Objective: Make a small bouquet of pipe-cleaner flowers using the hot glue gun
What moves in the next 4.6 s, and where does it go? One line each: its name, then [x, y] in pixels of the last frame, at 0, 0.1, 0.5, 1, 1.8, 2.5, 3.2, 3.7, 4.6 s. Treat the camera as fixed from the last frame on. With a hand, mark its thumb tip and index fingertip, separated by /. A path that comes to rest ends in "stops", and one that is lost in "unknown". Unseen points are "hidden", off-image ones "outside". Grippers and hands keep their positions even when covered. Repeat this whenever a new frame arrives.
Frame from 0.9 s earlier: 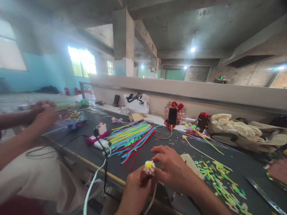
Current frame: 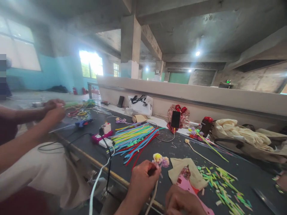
purple two-bud pipe-cleaner flower sprig: [159, 170] [159, 169] [161, 167] [163, 166] [160, 165] [155, 165] [158, 171] stops
left hand: [159, 168]/[158, 173] [158, 168]/[158, 172] [154, 170]/[158, 177] [158, 169]/[159, 177] [164, 164]/[161, 171] [158, 163]/[155, 169] [160, 169]/[160, 171] [162, 174]/[160, 176] [160, 174]/[159, 180]

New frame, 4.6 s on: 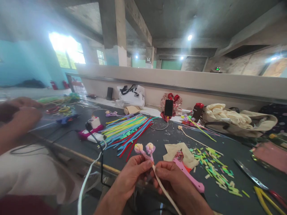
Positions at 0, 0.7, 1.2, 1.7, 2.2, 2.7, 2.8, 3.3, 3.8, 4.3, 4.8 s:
purple two-bud pipe-cleaner flower sprig: [152, 161] [154, 157] [152, 148] [146, 145] [156, 151] [156, 156] stops
cream single-bud pipe-cleaner flower: [195, 140] [195, 140] [188, 134] [182, 128] [155, 160] [153, 159] [153, 159] [153, 160] [152, 160] [149, 158] [148, 158]
left hand: [153, 162]/[153, 168] [155, 160]/[154, 165] [154, 148]/[154, 156] [148, 145]/[148, 152] [156, 154]/[157, 164] [155, 160]/[156, 174] [155, 159]/[155, 174] [152, 155]/[154, 172] [153, 157]/[156, 170] [152, 157]/[155, 167] [153, 158]/[154, 170]
right hand: [155, 170]/[154, 177] [157, 169]/[156, 176] [182, 131]/[183, 133] [182, 128]/[184, 128] [161, 167]/[162, 174] [159, 165]/[159, 170] [159, 165]/[159, 169] [158, 165]/[158, 170] [157, 166]/[157, 170] [158, 166]/[156, 170] [158, 166]/[155, 166]

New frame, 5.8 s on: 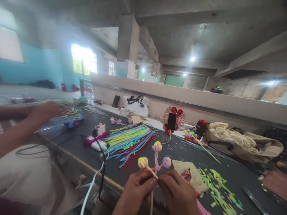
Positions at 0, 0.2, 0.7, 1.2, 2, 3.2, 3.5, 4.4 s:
purple two-bud pipe-cleaner flower sprig: [157, 169] [155, 167] [154, 166] [149, 163] [151, 169] [153, 170] [153, 168] [151, 168]
cream single-bud pipe-cleaner flower: [154, 174] [153, 175] [151, 173] [146, 181] [150, 177] [149, 177] [150, 178] [149, 174]
left hand: [160, 181]/[160, 181] [156, 179]/[154, 172] [153, 175]/[152, 174] [150, 172]/[148, 168] [155, 179]/[153, 170] [155, 179]/[154, 177] [155, 179]/[153, 175] [153, 175]/[153, 177]
right hand: [162, 182]/[158, 183] [160, 183]/[156, 184] [157, 180]/[154, 183] [156, 190]/[152, 193] [158, 184]/[154, 190] [158, 185]/[156, 190] [159, 184]/[156, 190] [156, 183]/[153, 184]

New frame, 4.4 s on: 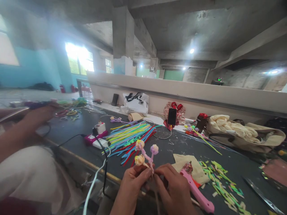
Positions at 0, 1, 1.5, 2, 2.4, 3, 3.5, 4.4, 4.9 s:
purple two-bud pipe-cleaner flower sprig: [151, 162] [153, 166] [152, 166] [155, 165] [154, 167] [152, 169] [146, 174] [150, 172] [153, 174]
cream single-bud pipe-cleaner flower: [149, 168] [149, 168] [148, 170] [152, 172] [151, 174] [151, 176] [146, 179] [149, 181] [152, 185]
left hand: [153, 170]/[154, 172] [156, 170]/[154, 173] [153, 171]/[152, 176] [156, 181]/[156, 177] [154, 182]/[156, 179] [153, 181]/[152, 182] [150, 186]/[151, 186] [149, 183]/[150, 184] [154, 197]/[153, 192]
right hand: [158, 177]/[154, 178] [151, 175]/[152, 178] [153, 176]/[155, 186] [156, 176]/[161, 186] [154, 176]/[160, 187] [155, 181]/[159, 192] [152, 184]/[156, 195] [152, 190]/[157, 198] [158, 193]/[161, 202]

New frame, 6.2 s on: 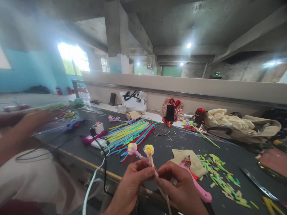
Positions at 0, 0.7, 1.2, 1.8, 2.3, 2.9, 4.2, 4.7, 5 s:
purple two-bud pipe-cleaner flower sprig: [147, 161] [155, 169] [156, 170] [154, 168] [154, 169] [152, 168] [159, 167] [162, 162] [161, 164]
cream single-bud pipe-cleaner flower: [153, 166] [160, 174] [164, 174] [159, 172] [160, 176] [158, 172] [150, 191] [154, 171] [153, 171]
left hand: [155, 170]/[154, 172] [164, 182]/[162, 186] [162, 180]/[158, 184] [160, 174]/[158, 179] [158, 177]/[156, 183] [158, 175]/[155, 176] [157, 177]/[158, 185] [152, 173]/[152, 171] [154, 168]/[153, 172]
right hand: [158, 180]/[158, 179] [160, 186]/[161, 175] [160, 180]/[162, 176] [158, 180]/[158, 168] [160, 182]/[160, 178] [160, 177]/[158, 182] [159, 176]/[151, 169] [159, 167]/[158, 164] [158, 167]/[157, 171]

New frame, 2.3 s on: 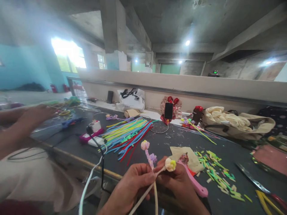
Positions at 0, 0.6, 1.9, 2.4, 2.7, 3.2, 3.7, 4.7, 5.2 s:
purple two-bud pipe-cleaner flower sprig: [152, 167] [149, 166] [157, 164] [160, 160] [159, 161] [153, 163] [149, 164] [152, 164] [153, 164]
cream single-bud pipe-cleaner flower: [158, 173] [156, 169] [147, 188] [152, 168] [151, 169] [144, 170] [143, 169] [143, 167] [146, 171]
left hand: [156, 175]/[154, 180] [156, 172]/[153, 173] [155, 174]/[155, 182] [150, 170]/[150, 168] [151, 165]/[151, 169] [150, 169]/[149, 173] [149, 168]/[148, 172] [147, 169]/[143, 164] [150, 171]/[149, 178]
right hand: [157, 180]/[157, 175] [157, 174]/[155, 179] [156, 174]/[149, 167] [156, 165]/[155, 161] [156, 165]/[154, 168] [153, 172]/[151, 174] [150, 178]/[150, 188] [149, 170]/[148, 172] [151, 169]/[147, 168]

